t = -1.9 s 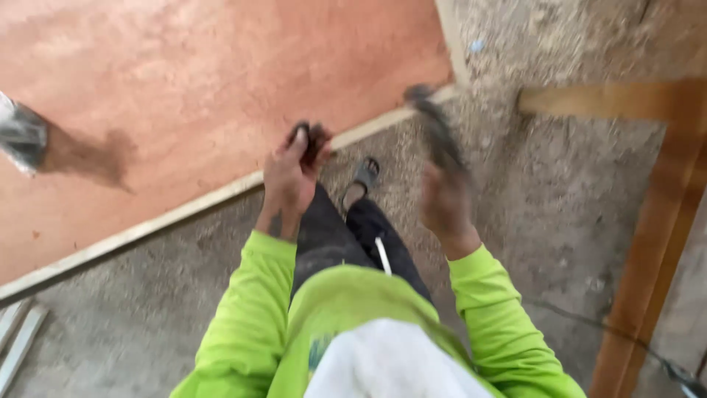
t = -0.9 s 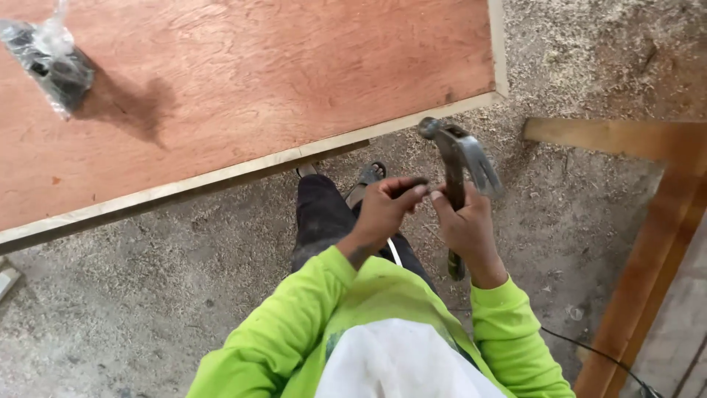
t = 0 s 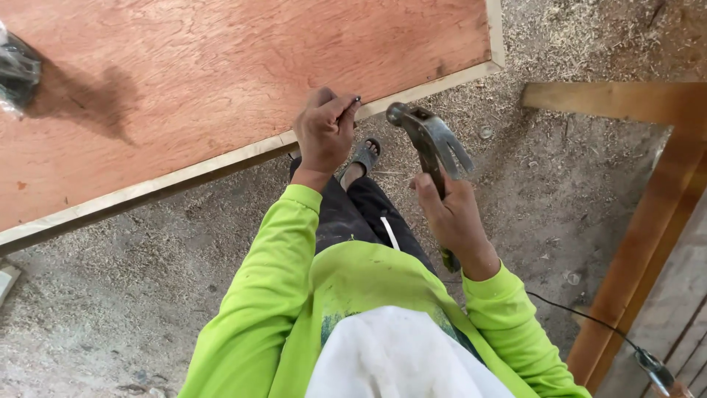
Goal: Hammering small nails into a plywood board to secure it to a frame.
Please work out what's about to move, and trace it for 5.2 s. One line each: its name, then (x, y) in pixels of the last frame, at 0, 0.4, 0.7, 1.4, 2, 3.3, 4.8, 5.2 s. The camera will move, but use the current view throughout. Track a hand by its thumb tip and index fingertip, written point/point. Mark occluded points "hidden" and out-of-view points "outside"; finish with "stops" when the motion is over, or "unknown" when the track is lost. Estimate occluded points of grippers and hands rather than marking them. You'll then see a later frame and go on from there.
claw hammer: (431, 164) (391, 139) (452, 152) (420, 143) (381, 180) (299, 247) (304, 235) (232, 212)
handful of small nails: (353, 102) (349, 104) (315, 95) (307, 95) (339, 174) (200, 157) hidden (32, 107)
left hand: (357, 102)/(355, 102) (354, 106)/(353, 102) (321, 106)/(328, 72) (304, 105)/(318, 75) (336, 185)/(338, 157) (205, 156)/(202, 154) outside (55, 122)/(58, 104)
right hand: (421, 179)/(415, 187) (393, 153)/(389, 150) (421, 178)/(414, 171) (399, 153)/(400, 152) (370, 188)/(373, 192) (275, 258)/(281, 257) (269, 243)/(262, 241) (220, 219)/(222, 206)

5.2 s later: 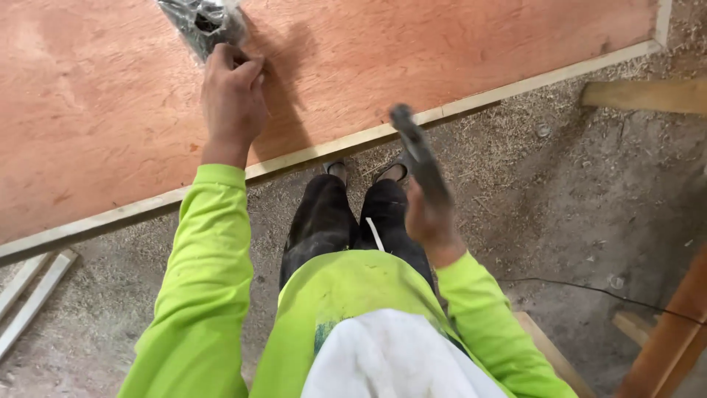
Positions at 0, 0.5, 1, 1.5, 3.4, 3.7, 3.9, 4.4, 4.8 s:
claw hammer: (423, 166) (410, 146) (408, 144) (391, 159) (323, 47) outside (157, 23) outside outside
clear plastic bag of nails: (205, 22) (205, 22) (205, 22) (205, 22) (205, 22) (187, 13) (131, 38) outside outside
handful of small nails: (240, 57) (160, 132) (273, 144) (297, 137) hidden hidden hidden hidden outside
left hand: (254, 75)/(261, 56) (176, 127)/(166, 118) (283, 139)/(286, 135) (302, 136)/(296, 133) unknown
right hand: (415, 171)/(407, 161) (409, 157)/(409, 174) (407, 153)/(407, 176) (391, 166)/(388, 182) (293, 48)/(313, 63) (207, 11)/(219, 0) (154, 60)/(162, 48) outside outside

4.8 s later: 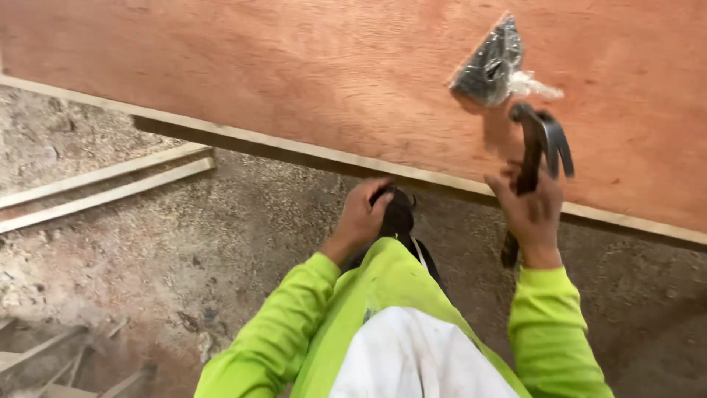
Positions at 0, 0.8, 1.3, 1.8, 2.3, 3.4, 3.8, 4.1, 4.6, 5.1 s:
claw hammer: (530, 166) (384, 256) (315, 205) (308, 165) (326, 175) (324, 169) (323, 167) (308, 165) stops
clear plastic bag of nails: (492, 66) hidden hidden hidden hidden (519, 73) (464, 67) (327, 20) (201, 12) (201, 12)
handful of small nails: (381, 193) (303, 134) (302, 137) (303, 137) (274, 114) hidden hidden hidden hidden hidden
left hand: (392, 196)/(391, 187) (303, 139)/(303, 136) (306, 139)/(303, 134) (305, 141)/(307, 135) (266, 131)/(280, 93) (497, 72)/(498, 67) (449, 61)/(452, 61) (317, 11)/(320, 7) outside (167, 39)/(173, 37)
right hand: (493, 180)/(517, 162) (357, 269)/(355, 275) (300, 220)/(298, 220) (299, 175)/(303, 185) (314, 193)/(310, 190) (324, 175)/(330, 184) (321, 178)/(329, 190) (306, 177)/(312, 184) (302, 170)/(302, 183) (301, 167)/(300, 185)

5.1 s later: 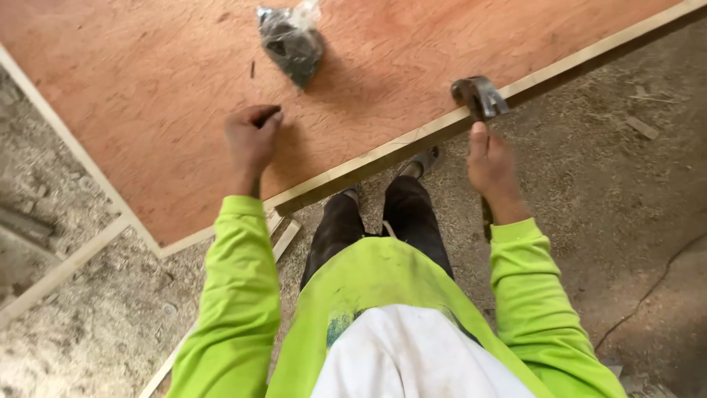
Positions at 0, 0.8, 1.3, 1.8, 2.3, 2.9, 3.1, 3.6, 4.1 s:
claw hammer: (478, 119) (468, 174) (444, 173) (420, 160) (446, 174) (408, 150) (409, 156) (302, 199) (225, 232)
small dark nail: hidden (307, 124) (307, 124) (307, 124) (269, 138) (225, 155) (137, 229) (176, 245) (191, 234)
left hand: (273, 110)/(273, 106) (324, 143)/(322, 140) (384, 139)/(385, 134) (380, 141)/(381, 135) (313, 129)/(309, 126) (231, 159)/(233, 152) (147, 223)/(153, 221) (180, 240)/(184, 239) (193, 232)/(190, 232)
right hand: (477, 124)/(472, 146) (471, 180)/(457, 195) (446, 183)/(434, 198) (422, 173)/(419, 178) (430, 195)/(425, 193) (411, 166)/(417, 175) (408, 167)/(416, 184) (304, 212)/(324, 226) (226, 245)/(250, 250)

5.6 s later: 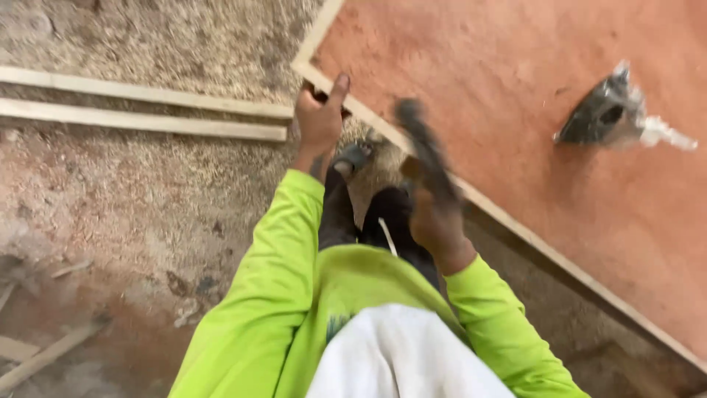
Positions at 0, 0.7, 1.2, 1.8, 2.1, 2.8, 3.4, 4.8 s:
claw hammer: (429, 160) (420, 135) (556, 233) (550, 236) (544, 239) (498, 206) (469, 189) (578, 261)
clear plastic bag of nails: (605, 113) (605, 113) (605, 113) (605, 113) (605, 113) (605, 113) (605, 113) (626, 113)
small dark nail: (561, 90) (561, 90) (513, 112) (452, 141) (460, 155) (459, 156) hidden hidden
left hand: (342, 78)/(336, 89) (346, 82)/(337, 88) (569, 80)/(568, 71) (449, 139)/(453, 138) (460, 158)/(460, 154) (454, 160)/(457, 156) (419, 158)/(427, 142) (635, 115)/(633, 106)
right hand: (447, 189)/(427, 175) (428, 155)/(426, 160) (552, 243)/(531, 253) (549, 244)/(523, 251) (542, 256)/(511, 260) (492, 222)/(478, 220) (470, 215)/(462, 215) (577, 272)/(557, 274)

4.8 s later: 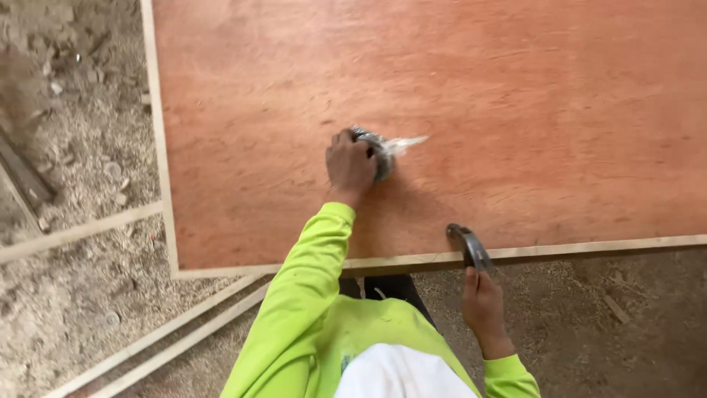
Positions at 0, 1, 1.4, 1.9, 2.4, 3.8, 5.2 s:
claw hammer: (471, 256) (462, 223) (463, 225) (465, 219) (459, 193) (441, 145) outside
clear plastic bag of nails: (373, 155) (272, 123) stops
few small nails: hidden (231, 119) (248, 139) (319, 146) (321, 115) outside outside
left hand: (375, 153)/(370, 150) (241, 120)/(243, 127) (241, 125)/(251, 124) (325, 145)/(324, 141) (325, 116)/(327, 114) outside outside
right hand: (472, 269)/(469, 278) (461, 227)/(450, 245) (463, 224)/(453, 241) (461, 223)/(452, 241) (457, 196)/(447, 216) (441, 148)/(429, 167) outside

